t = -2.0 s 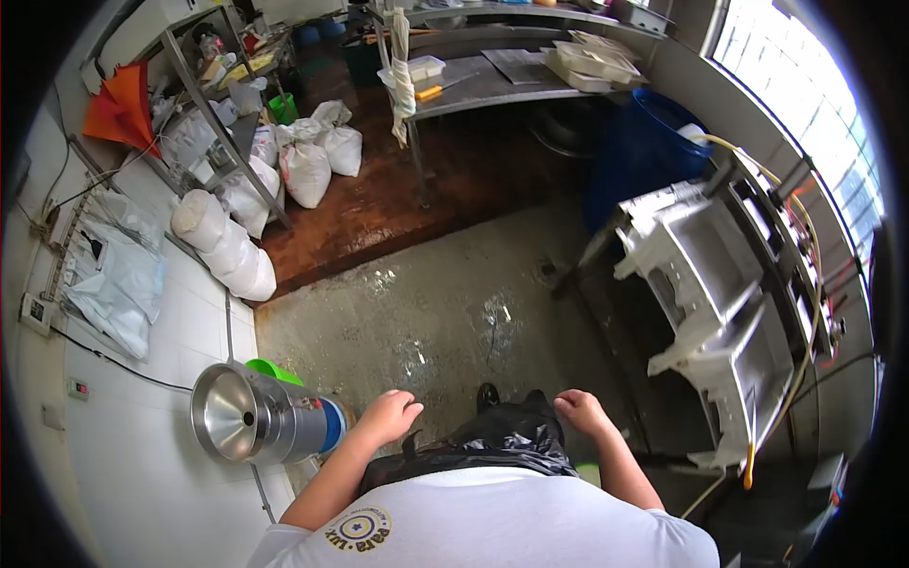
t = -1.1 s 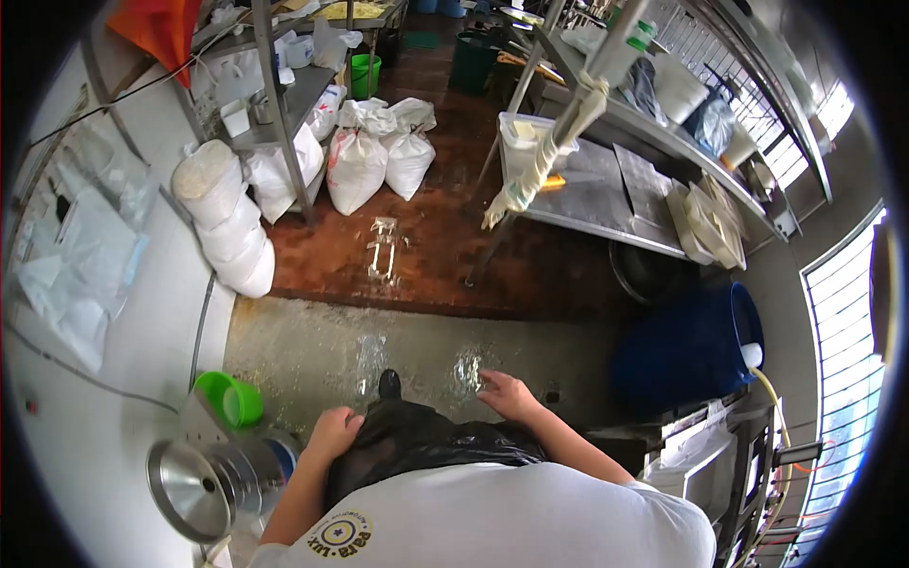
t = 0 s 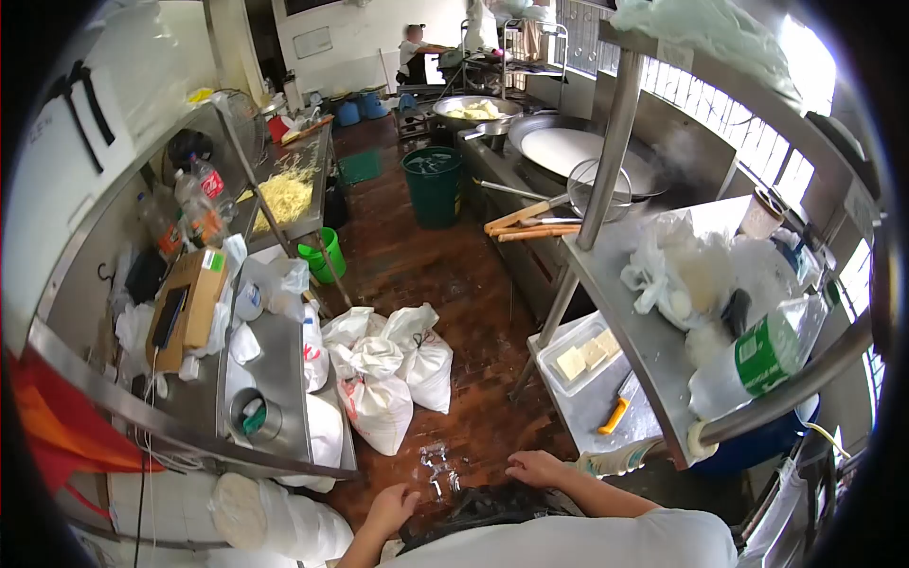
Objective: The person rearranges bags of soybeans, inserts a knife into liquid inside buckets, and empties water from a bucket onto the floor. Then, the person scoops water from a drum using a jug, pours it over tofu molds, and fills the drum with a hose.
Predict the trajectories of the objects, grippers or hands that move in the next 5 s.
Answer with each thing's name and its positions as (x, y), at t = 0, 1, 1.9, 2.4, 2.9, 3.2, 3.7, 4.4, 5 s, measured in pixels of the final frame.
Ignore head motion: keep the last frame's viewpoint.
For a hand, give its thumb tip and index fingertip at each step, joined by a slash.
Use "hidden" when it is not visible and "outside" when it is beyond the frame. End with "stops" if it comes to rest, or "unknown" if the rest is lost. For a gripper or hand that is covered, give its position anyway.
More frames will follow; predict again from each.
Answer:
left hand: (419, 496)/(413, 494) (370, 272)/(367, 275) (389, 162)/(385, 166) (361, 162)/(357, 167) (366, 132)/(365, 134) (360, 122)/(357, 126) (399, 123)/(398, 127) (419, 152)/(417, 156) (420, 156)/(421, 159)
right hand: (508, 472)/(511, 461) (425, 233)/(429, 232) (439, 152)/(441, 155) (435, 180)/(440, 183) (433, 184)/(441, 187) (428, 167)/(429, 173) (432, 165)/(430, 174) (408, 166)/(406, 172) (406, 167)/(406, 173)

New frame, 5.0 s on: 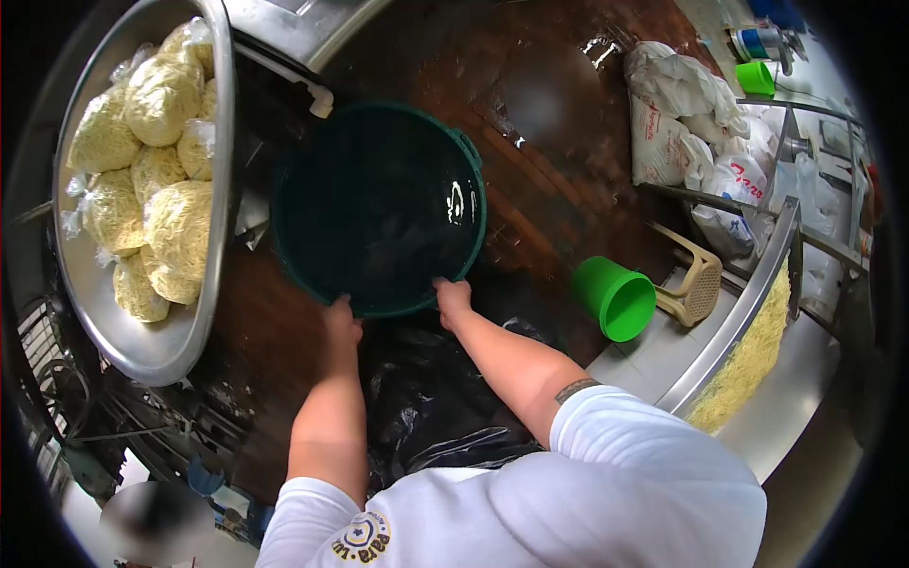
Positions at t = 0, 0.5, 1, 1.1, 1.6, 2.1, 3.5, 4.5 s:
large dark green bucket: (379, 209) (389, 206) (409, 242) (417, 243) (477, 163) (517, 172) (498, 169) (534, 194)
left hand: (346, 291)/(342, 289) (369, 308)/(359, 291) (382, 341)/(376, 323) (391, 339)/(386, 322) (472, 195)/(460, 190) (536, 154)/(522, 151) (508, 150)/(488, 147) (563, 173)/(548, 169)
right hand: (434, 278)/(438, 270) (461, 280)/(462, 281) (479, 323)/(478, 329) (488, 320)/(488, 327) (549, 214)/(545, 214) (584, 214)/(577, 217) (584, 200)/(578, 214) (577, 241)/(569, 246)

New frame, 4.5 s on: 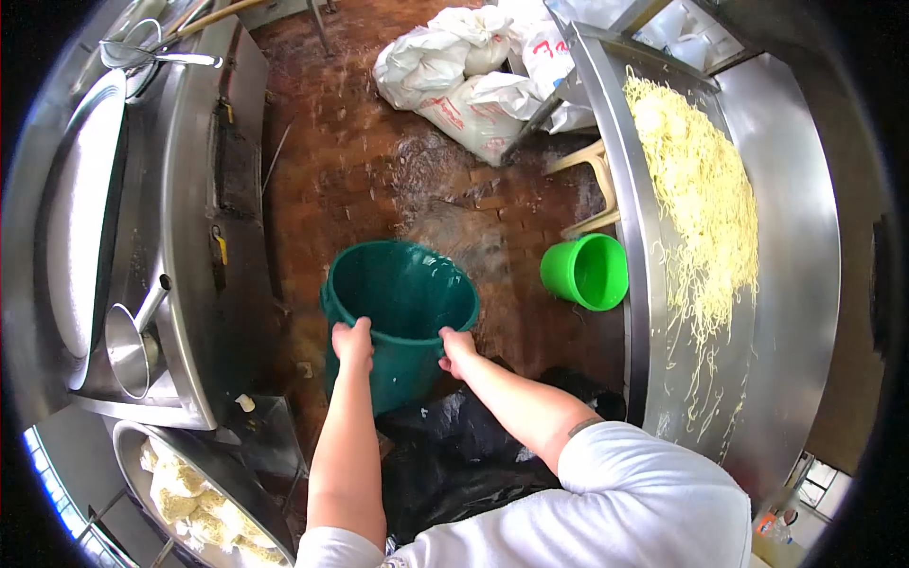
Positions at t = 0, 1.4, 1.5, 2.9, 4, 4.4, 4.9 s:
large dark green bucket: (398, 315) (338, 402) (340, 404) (503, 412) (423, 365) (458, 356) (464, 357)
left hand: (366, 320)/(359, 326) (329, 464)/(328, 457) (331, 466)/(330, 459) (485, 451)/(487, 448) (322, 386)/(311, 386) (211, 363)/(170, 357) (211, 350)/(165, 342)
right hand: (441, 328)/(442, 334) (396, 427)/(399, 428) (400, 431)/(402, 432) (563, 433)/(566, 426) (428, 304)/(436, 291) (478, 312)/(496, 304) (496, 331)/(509, 336)

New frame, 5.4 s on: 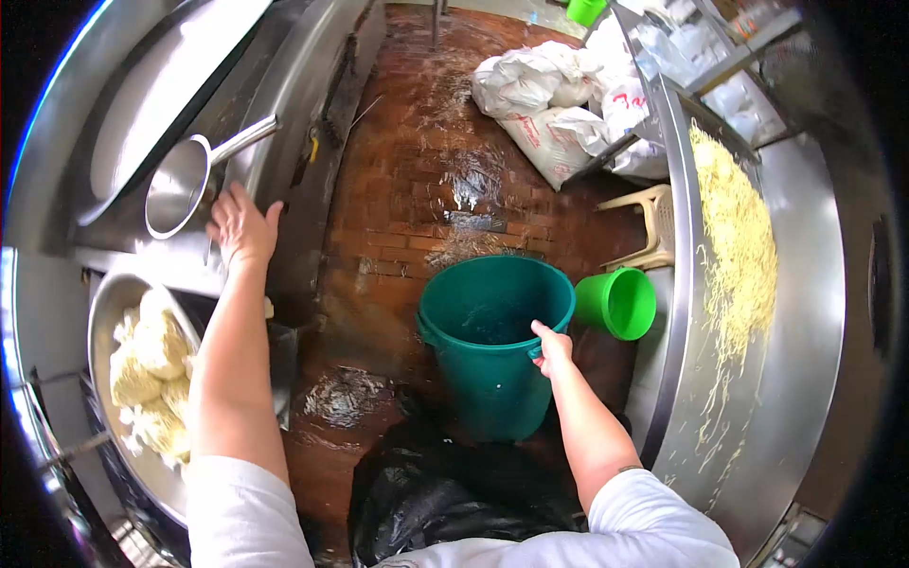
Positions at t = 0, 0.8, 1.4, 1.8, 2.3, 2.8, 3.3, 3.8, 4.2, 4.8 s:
large dark green bucket: (496, 338) (344, 383) (350, 353) (343, 351) (343, 351) hidden hidden hidden hidden hidden
left hand: (275, 206)/(233, 182) (318, 435)/(334, 437) (277, 358)/(251, 349) (266, 331)/(263, 329) (389, 390)/(383, 404) (333, 135)/(339, 153) outside outside outside outside
right hand: (533, 324)/(537, 332) (394, 398)/(410, 369) (408, 383)/(428, 366) (504, 312)/(507, 302) (593, 237)/(592, 228) (536, 46)/(538, 49) (544, 4)/(547, 11) outside outside outside

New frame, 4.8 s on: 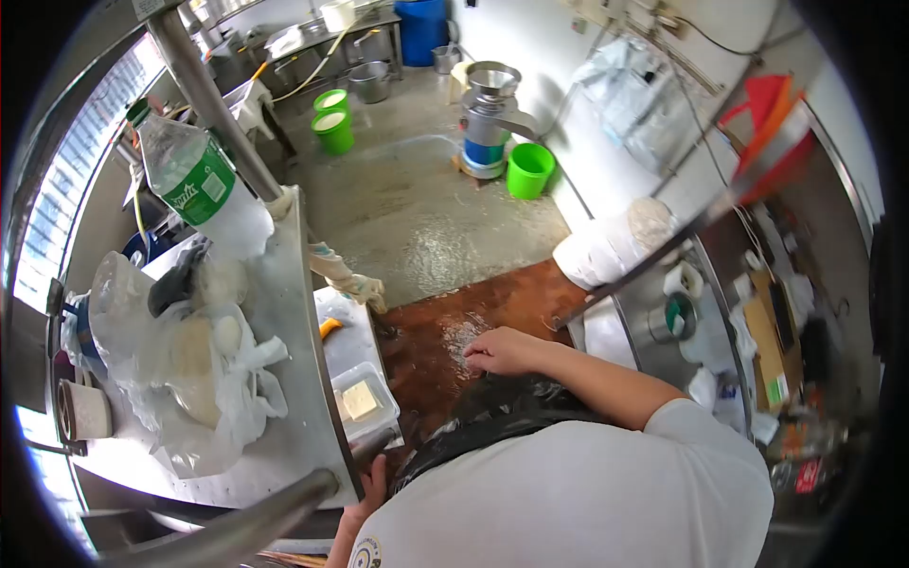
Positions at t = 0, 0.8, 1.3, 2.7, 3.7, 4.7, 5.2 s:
white plastic jug scoop: hidden (129, 266) (129, 266) (129, 266) (124, 278) (130, 266) (149, 237)
left hand: (380, 463)/(358, 450) (389, 292)/(394, 300) (347, 196)/(346, 206) (224, 241)/(227, 250) (191, 273)/(196, 280) (207, 252)/(214, 256) (222, 268)/(235, 280)
right hand: (471, 364)/(470, 358) (478, 141)/(478, 143) (436, 129)/(437, 130) (209, 219)/(205, 225) (138, 272)/(132, 275) (119, 272)/(114, 276) (145, 251)/(142, 264)

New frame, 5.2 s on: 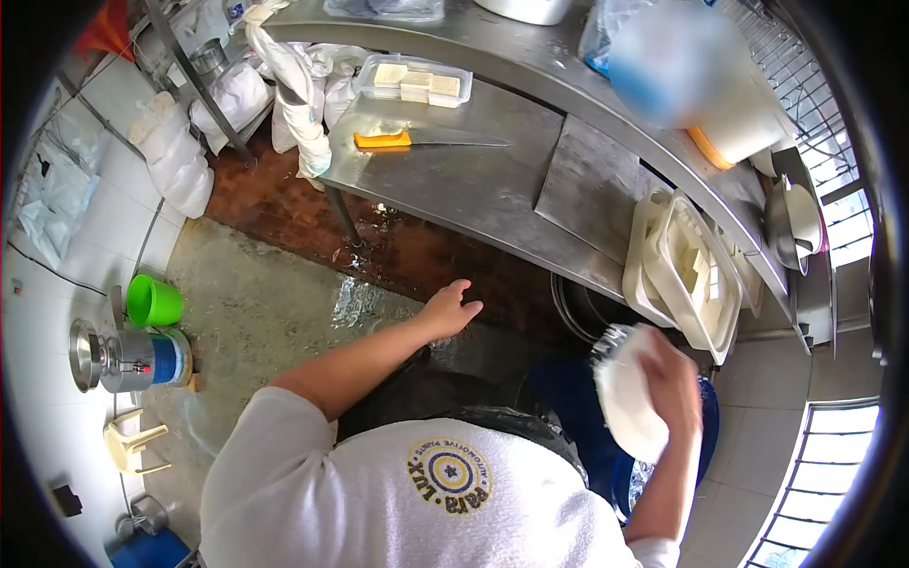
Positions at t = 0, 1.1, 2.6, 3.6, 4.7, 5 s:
white plastic jug scoop: (632, 393) (669, 467) (714, 509) (658, 442) (752, 518) (699, 473)
left hand: (477, 304)/(464, 280) (353, 262)/(356, 271) (582, 314)/(573, 314) (573, 324)/(571, 317) (590, 333)/(589, 328) (623, 367)/(614, 358)
right hand: (644, 359)/(653, 331) (672, 461)/(688, 450) (692, 557)/(695, 547) (680, 422)/(667, 429) (761, 549)/(756, 543) (729, 451)/(716, 457)

